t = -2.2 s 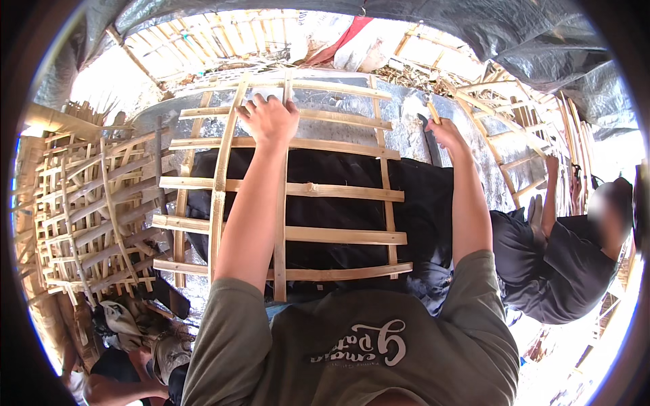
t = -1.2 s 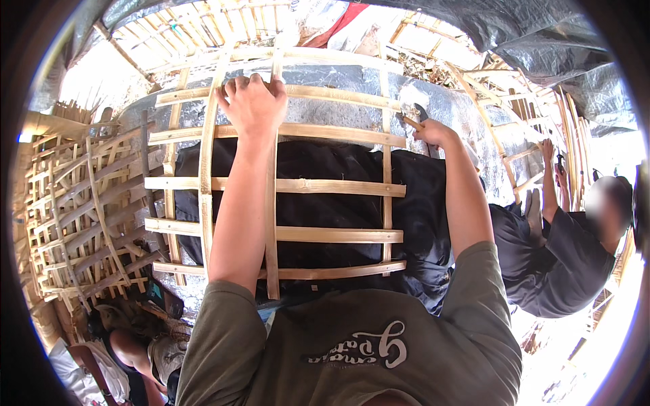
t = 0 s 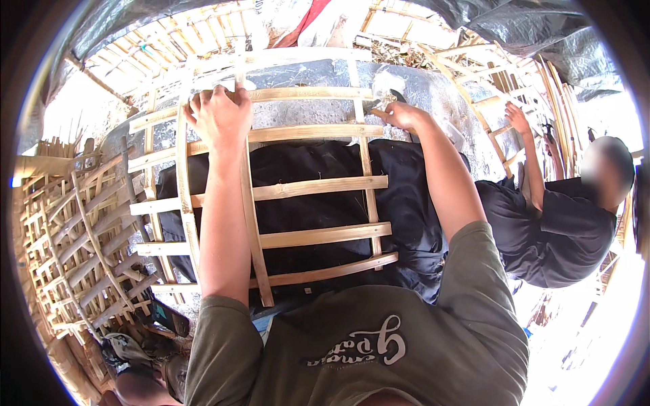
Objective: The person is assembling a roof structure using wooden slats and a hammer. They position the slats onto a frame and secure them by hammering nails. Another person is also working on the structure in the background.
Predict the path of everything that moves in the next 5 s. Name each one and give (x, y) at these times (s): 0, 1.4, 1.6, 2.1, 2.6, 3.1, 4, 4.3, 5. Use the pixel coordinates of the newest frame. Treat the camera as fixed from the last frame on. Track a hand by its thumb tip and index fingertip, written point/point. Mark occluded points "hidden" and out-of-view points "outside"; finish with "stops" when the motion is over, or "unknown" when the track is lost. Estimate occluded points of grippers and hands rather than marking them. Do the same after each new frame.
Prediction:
bamboo slat lattice panel: (252, 175) (266, 169) (263, 168) (259, 170) (259, 173) (261, 176) (254, 186) (254, 184) (255, 178)
thin bamboo strip: hidden (458, 201) (454, 194) (461, 183) (505, 171) (505, 177) (475, 130) (465, 117) (472, 129)
right hand: (381, 121)/(387, 114) (473, 191)/(474, 192) (447, 239)/(453, 239) (448, 238)/(447, 236) (480, 216)/(475, 211) (483, 215)/(478, 210) (456, 211)/(461, 203) (459, 211)/(466, 201) (453, 221)/(461, 212)

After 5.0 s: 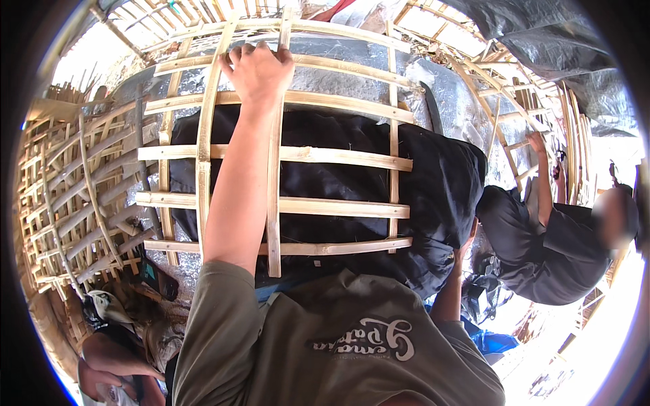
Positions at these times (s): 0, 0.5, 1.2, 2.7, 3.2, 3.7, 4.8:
thin bamboo strip: (493, 137) (492, 140) (481, 137) (473, 119) (465, 117) (439, 115) (433, 121)
right hand: (459, 221)/(468, 214) (460, 226)/(461, 221) (452, 232)/(461, 225) (476, 209)/(481, 197) (469, 215)/(476, 200) (462, 223)/(468, 211) (461, 231)/(464, 231)

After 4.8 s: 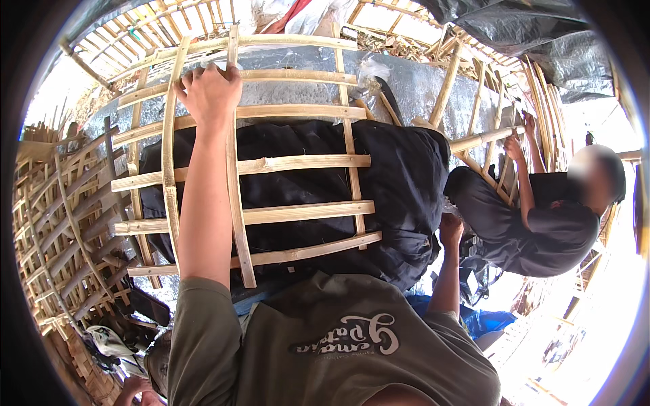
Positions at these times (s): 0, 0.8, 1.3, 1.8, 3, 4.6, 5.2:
thin bamboo strip: (392, 113) (401, 110) (404, 110) (402, 111) (443, 238) hidden hidden
right hand: (438, 216)/(441, 215) (439, 214)/(443, 212) (444, 214)/(448, 213) (445, 214)/(448, 214) (450, 260)/(451, 256) (374, 125)/(383, 123) (376, 122)/(377, 116)

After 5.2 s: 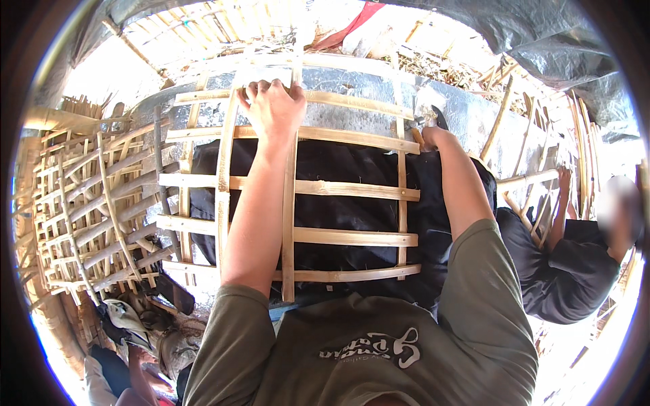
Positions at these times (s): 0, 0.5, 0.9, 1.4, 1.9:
wooden-handled claw hammer: (417, 136) (426, 136) (436, 123) (452, 106) (469, 99)
left hand: (297, 84)/(282, 90) (301, 82)/(284, 86) (306, 87)/(281, 67) (305, 79)/(284, 77) (302, 90)/(284, 91)
right hand: (430, 151)/(432, 145) (426, 145)/(431, 146) (429, 129)/(434, 132) (444, 101)/(450, 107) (462, 82)/(465, 86)

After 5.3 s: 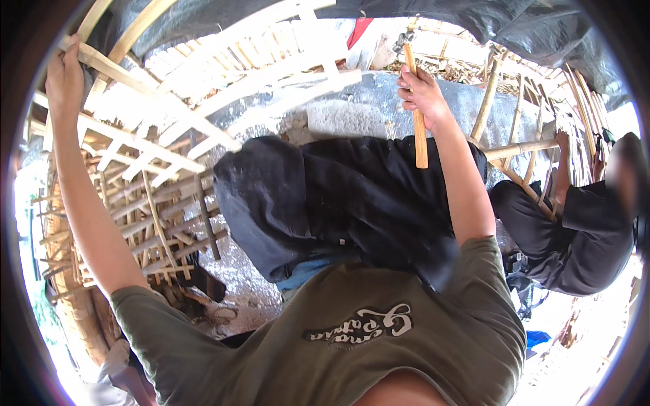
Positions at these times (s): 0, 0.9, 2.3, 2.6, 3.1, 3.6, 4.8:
bamboo slat lattice panel: hidden (258, 81) (283, 171) (288, 171) (290, 167) (294, 165) (291, 173)
wooden-handled claw hammer: (416, 101) (375, 155) (399, 144) (399, 145) (396, 151) (393, 152) (405, 147)
right hand: (402, 67)/(402, 77) (357, 108)/(343, 123) (377, 148)/(391, 137) (377, 149)/(392, 138) (373, 150)/(387, 138) (369, 149)/(382, 139) (387, 131)/(392, 139)

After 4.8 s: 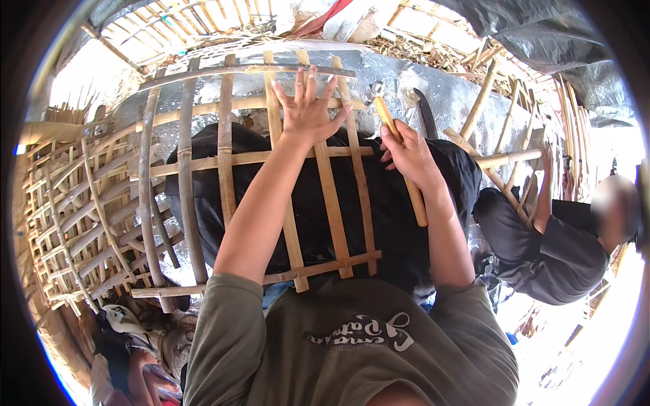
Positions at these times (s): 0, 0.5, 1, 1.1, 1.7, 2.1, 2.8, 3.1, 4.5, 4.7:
wooden-handled claw hammer: (399, 150) (406, 137) (397, 82) (395, 80) (394, 86) (392, 94) (393, 96) (411, 85) (388, 98) (389, 100)
left hand: (346, 107)/(332, 74) (357, 121)/(343, 83) stops
right hand: (381, 128)/(383, 137) (389, 114)/(390, 125) (387, 83)/(388, 84) (385, 78)/(388, 84) (386, 84)/(385, 91) (387, 86)/(383, 86) (382, 85)/(381, 94) (395, 77)/(391, 81) (390, 98)/(386, 88) (395, 95)/(391, 87)

